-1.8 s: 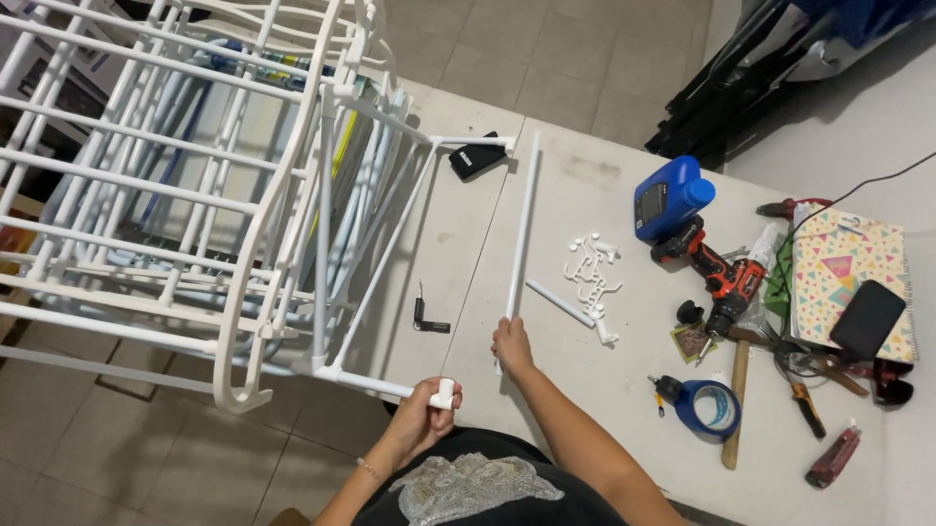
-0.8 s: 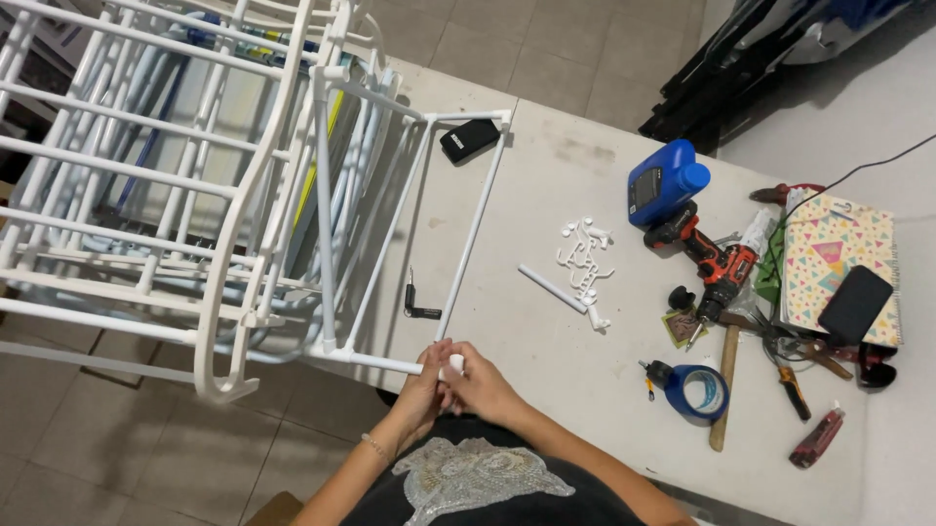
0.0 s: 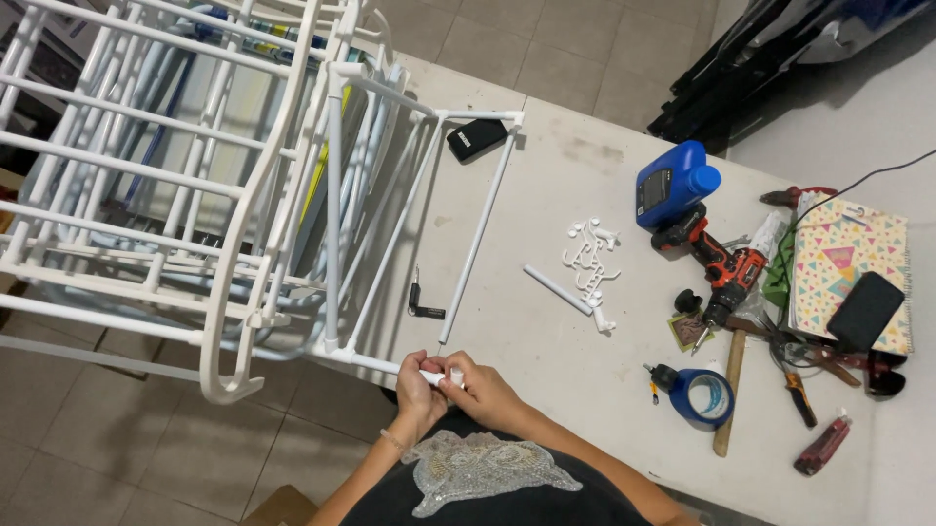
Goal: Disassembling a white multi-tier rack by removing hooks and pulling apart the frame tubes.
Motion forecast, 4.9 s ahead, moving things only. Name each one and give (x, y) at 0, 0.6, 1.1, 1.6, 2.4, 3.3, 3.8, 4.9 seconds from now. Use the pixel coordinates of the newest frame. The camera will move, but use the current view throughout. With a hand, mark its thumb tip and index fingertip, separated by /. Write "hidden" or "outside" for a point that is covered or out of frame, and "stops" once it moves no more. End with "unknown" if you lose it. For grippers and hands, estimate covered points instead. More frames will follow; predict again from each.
white triangular tube frame: (389, 238) (390, 239) (409, 243) (422, 230) (405, 236) (413, 238) stops
short white tube: (388, 367) (388, 367) (447, 368) (478, 361) (509, 315) (461, 345) (482, 373) (494, 339)
white plastic corner connector: (450, 378) (451, 377) (504, 367) (536, 356) (567, 338) (533, 336) (548, 380) (621, 319)
short white tube: (480, 115) (485, 116) (483, 109) (484, 105) (458, 107) stops
white plastic corner connector: (516, 120) (523, 120) (522, 107) (523, 104) (496, 105) (501, 111) stops
white plastic corner connector: (344, 73) (347, 74) (353, 89) (389, 71) (351, 122) (354, 179) stops
medium white tube: (333, 212) (335, 214) (361, 224) (394, 217) (366, 247) (369, 274) stops
left hand: (423, 354)/(426, 375) (419, 355)/(418, 369) (339, 325)/(372, 337) (408, 314)/(412, 333) (381, 326)/(384, 342) (506, 349)/(502, 334) (521, 373)/(510, 396) (473, 295)/(485, 294)
right hand: (440, 384)/(440, 373) (444, 375)/(444, 374) (493, 372)/(495, 372) (525, 347)/(522, 360) (557, 327)/(553, 333) (517, 318)/(516, 334) (522, 364)/(535, 377) (619, 318)/(621, 313)

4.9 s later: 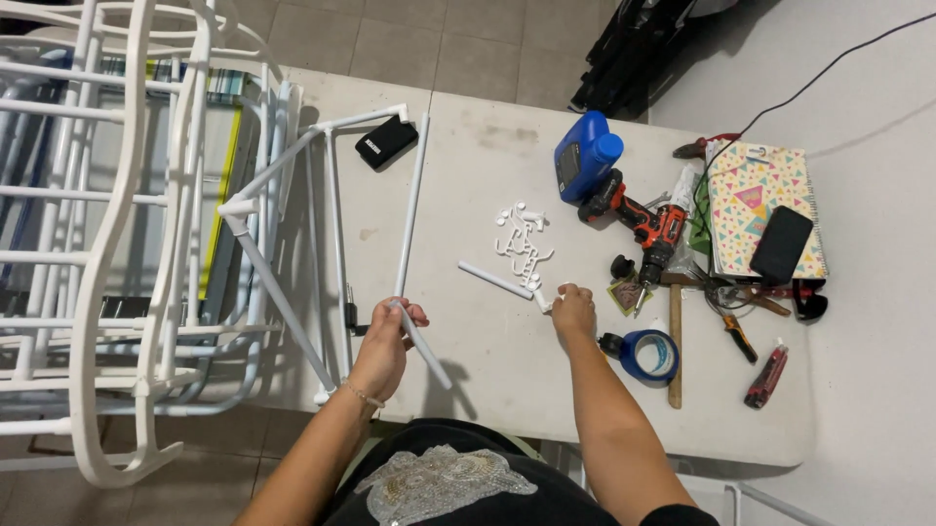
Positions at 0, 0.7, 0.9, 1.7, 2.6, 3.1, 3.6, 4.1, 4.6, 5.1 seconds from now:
white triangular tube frame: (333, 256) (333, 256) (333, 256) (326, 268) (370, 199) (366, 258) (313, 278) (327, 259) (324, 251) (336, 240)
short white tube: (424, 348) (486, 276) (484, 275) (477, 267) (489, 278) (496, 284) stops
short white tube: (364, 117) (364, 117) (364, 117) (362, 120) (531, 27) (537, 244) (462, 288) (464, 299) (447, 321) (451, 337)
white plastic corner connector: (401, 111) (401, 111) (401, 111) (397, 115) (598, 65) (642, 267) (548, 284) (536, 305) hidden hidden
white plastic corner connector: (235, 213) (235, 213) (235, 213) (264, 213) (323, 434) (327, 382) (298, 376) (268, 370) (237, 364) (238, 329)
medium white tube: (284, 307) (284, 307) (284, 307) (297, 305) hidden hidden hidden hidden (248, 275) (242, 235)
short white tube: (494, 279) (494, 279) (494, 279) (460, 270) (476, 280) (484, 286) stops
left hand: (394, 308)/(408, 304) (390, 337)/(383, 329) (363, 362)/(363, 352) (271, 271)/(299, 269) (316, 377)/(340, 385) (223, 352)/(264, 239) (309, 308)/(286, 302) (350, 304)/(323, 296) (368, 314)/(336, 312) (391, 340)/(359, 332)
right hand: (559, 297)/(561, 291) (488, 297)/(492, 286) (498, 292)/(505, 282) (466, 276)/(476, 270) (355, 209)/(346, 202) (328, 346)/(326, 338) (339, 453)/(327, 407) (357, 341)/(381, 316) (379, 350)/(420, 354) (396, 362)/(444, 368)

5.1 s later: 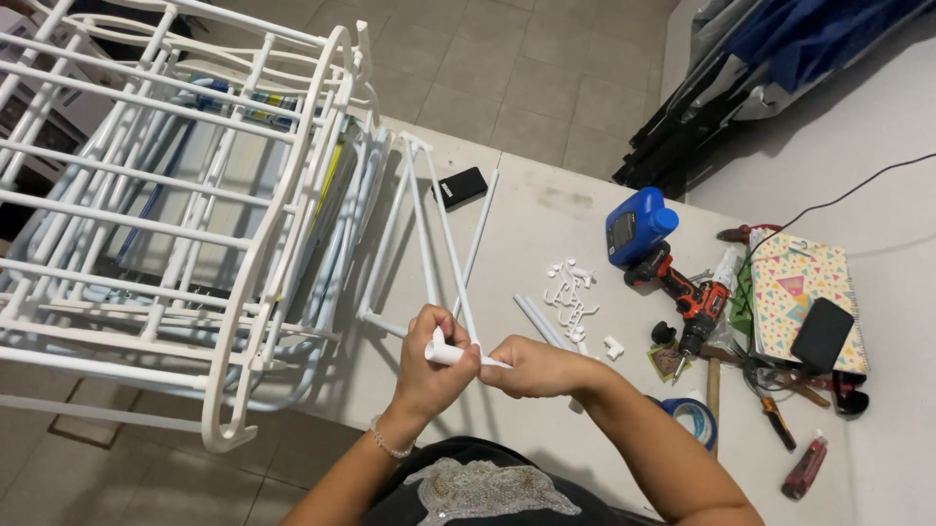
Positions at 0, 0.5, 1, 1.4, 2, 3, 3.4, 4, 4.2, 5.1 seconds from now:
white triangular tube frame: (434, 256) (434, 267) (460, 289) (462, 300) (479, 299) stops
short white tube: (505, 365) (568, 320) (537, 314) (490, 340) (498, 384) (530, 375) (504, 387) (573, 357) (534, 340) (540, 336)
white plastic corner connector: hidden hidden (474, 306) (436, 318) (468, 374) (483, 371) (486, 370) (392, 342) (443, 357) (575, 328)
white plastic corner connector: (366, 311) (349, 298) (350, 272) (347, 269) (360, 267) stops
medium white tube: (386, 234) (392, 229) (383, 330) (382, 340) (416, 331) stops
left hand: (476, 348)/(449, 337) (448, 378)/(427, 360) (449, 435)/(442, 415) (441, 427)/(441, 420) (474, 388)/(474, 376) (483, 356)/(486, 374) (483, 369)/(492, 370) (385, 331)/(388, 332) (432, 343)/(436, 346) (463, 378)/(451, 358)
right hand: (473, 371)/(515, 384) (545, 321)/(565, 336) (569, 311)/(565, 312) (515, 351)/(519, 351) (496, 391)/(495, 379) (487, 387)/(507, 377) (484, 391)/(505, 409) (533, 347)/(551, 346) (533, 342)/(533, 330) (560, 334)/(565, 325)

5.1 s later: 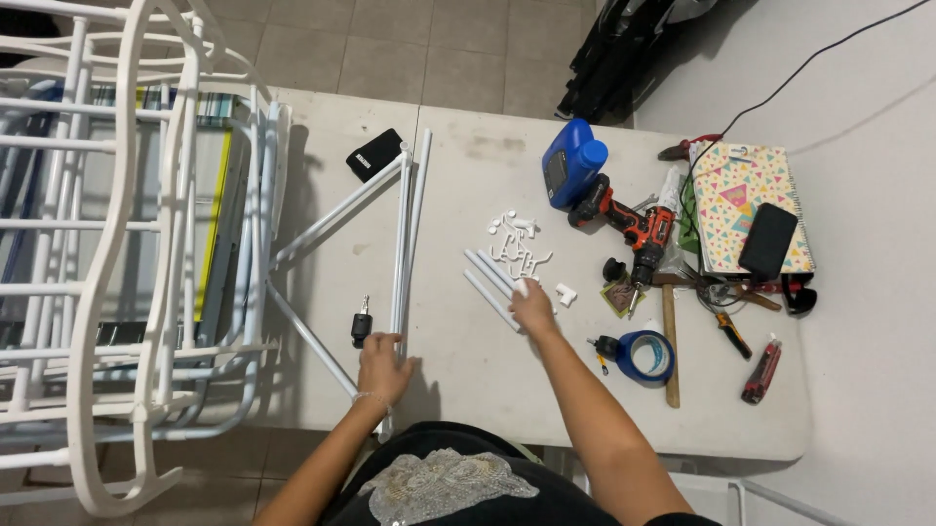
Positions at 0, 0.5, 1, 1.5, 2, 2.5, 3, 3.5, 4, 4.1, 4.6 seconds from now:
white triangular tube frame: (398, 285) (383, 280) (355, 236) (335, 220) (361, 377) (418, 394) (394, 418) (411, 386) (413, 394) (414, 384) (411, 400)
white plastic corner connector: (521, 288) (539, 284) (540, 291) stops
white plastic corner connector: (269, 273) (263, 274) (346, 246) (401, 144) (371, 171) (423, 222) (442, 205) (413, 182) (437, 157) (416, 150) (475, 151)
medium white tube: (314, 343) (300, 358) (297, 369) (285, 409) (310, 379) (398, 387) (277, 466) (302, 411) (264, 432) (258, 415) (252, 451)
left hand: (414, 361)/(400, 342) (380, 364)/(379, 364) (340, 381)/(358, 386) (343, 375)/(356, 345) (234, 389)/(229, 386) (325, 374)/(340, 407) (339, 398)/(342, 430) (330, 386)/(342, 416) (337, 402)/(345, 422) (330, 389)/(341, 416) (351, 420)/(342, 439)
right hand: (511, 294)/(516, 284) (530, 284)/(545, 274) (426, 279)/(409, 281) (408, 255)/(394, 259) (436, 352)/(444, 343) (359, 400)/(377, 388) (355, 430)/(387, 428) (363, 411)/(386, 388) (374, 421)/(403, 405) (366, 411)/(400, 391) (377, 439)/(406, 430)

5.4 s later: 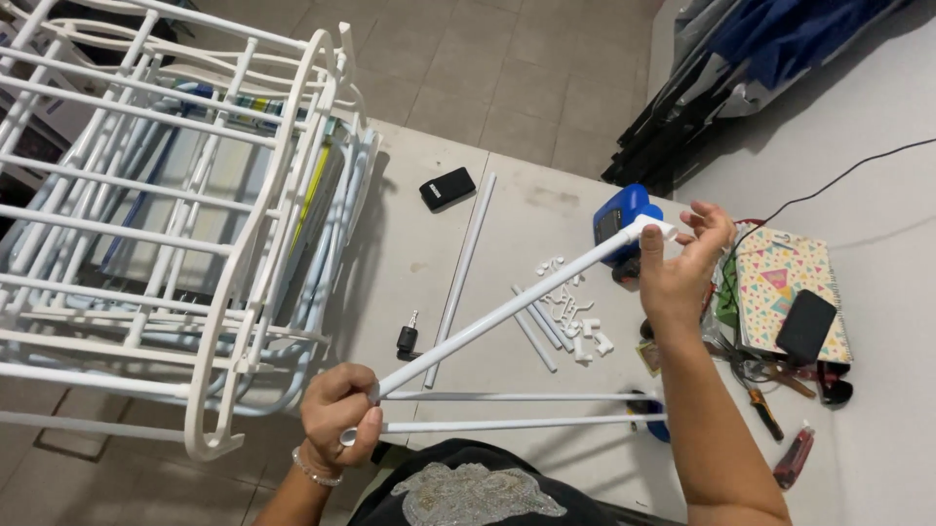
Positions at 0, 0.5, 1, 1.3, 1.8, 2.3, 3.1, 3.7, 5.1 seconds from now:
white triangular tube frame: (519, 394) (551, 370) (528, 282) (536, 346) (566, 344) (565, 225) (463, 155) (432, 161) (398, 162)
white plastic corner connector: (651, 228) (708, 271) (589, 362) (563, 384) (618, 414) (559, 391) (496, 367) (491, 384) (543, 363)
medium white tube: hidden hidden (671, 321) (676, 382) (698, 343) (628, 198) (497, 171) (465, 184) (425, 177)
left hand: (374, 408)/(365, 419) (399, 372)/(404, 379) (556, 328)/(563, 314) (555, 366)/(536, 364) (551, 351)/(522, 357) (564, 265)/(591, 297) (499, 284)/(518, 279) (472, 269)/(496, 278) (421, 232)/(458, 262)
right hand: (655, 229)/(684, 213) (697, 270)/(697, 245) (567, 352)/(595, 340) (547, 359)/(548, 360) (611, 404)/(611, 386) (506, 425)/(507, 417) (494, 357)/(494, 357) (473, 389)/(492, 374) (531, 369)/(538, 357)

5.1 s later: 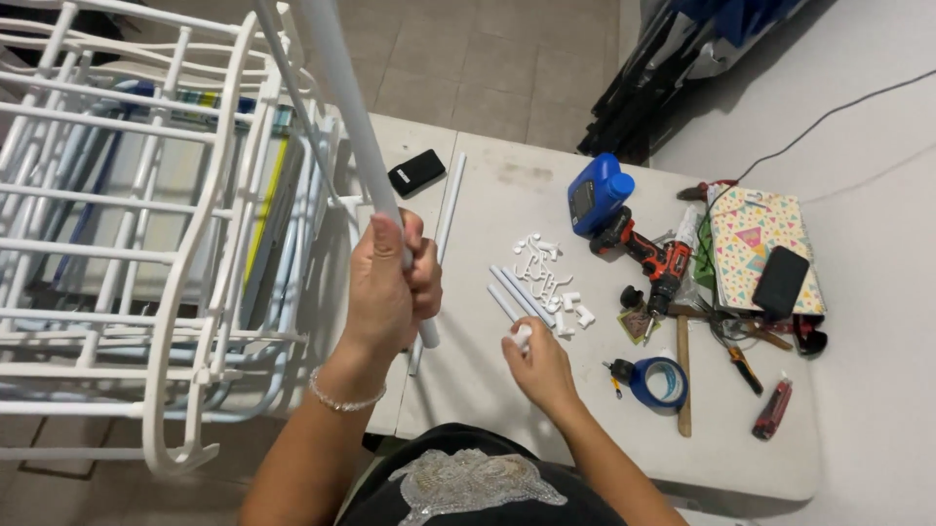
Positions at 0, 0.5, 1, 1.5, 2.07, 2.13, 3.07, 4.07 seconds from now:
white triangular tube frame: (333, 139) (434, 132) (478, 148) (480, 169) (436, 221) (438, 223) (331, 235) (306, 280)
white plastic corner connector: (521, 338) (587, 328) hidden hidden hidden hidden hidden (573, 330)
medium white tube: (366, 153) (368, 179) (461, 200) (577, 233) (526, 271) (520, 272) (543, 277) (468, 305)
left hand: (367, 213)/(412, 241) (372, 287)/(402, 325) (439, 294)/(456, 328) (486, 296)/(462, 248) (477, 206)/(480, 144) (475, 199)/(478, 153) (135, 373)/(182, 283) (154, 474)/(155, 408)
right hand: (509, 344)/(516, 332) (585, 328)/(597, 321) (562, 250)/(555, 242) (588, 246)/(543, 248) (523, 285)/(522, 265) (521, 284)/(515, 275) (554, 307)/(551, 287) (474, 279)/(478, 267)

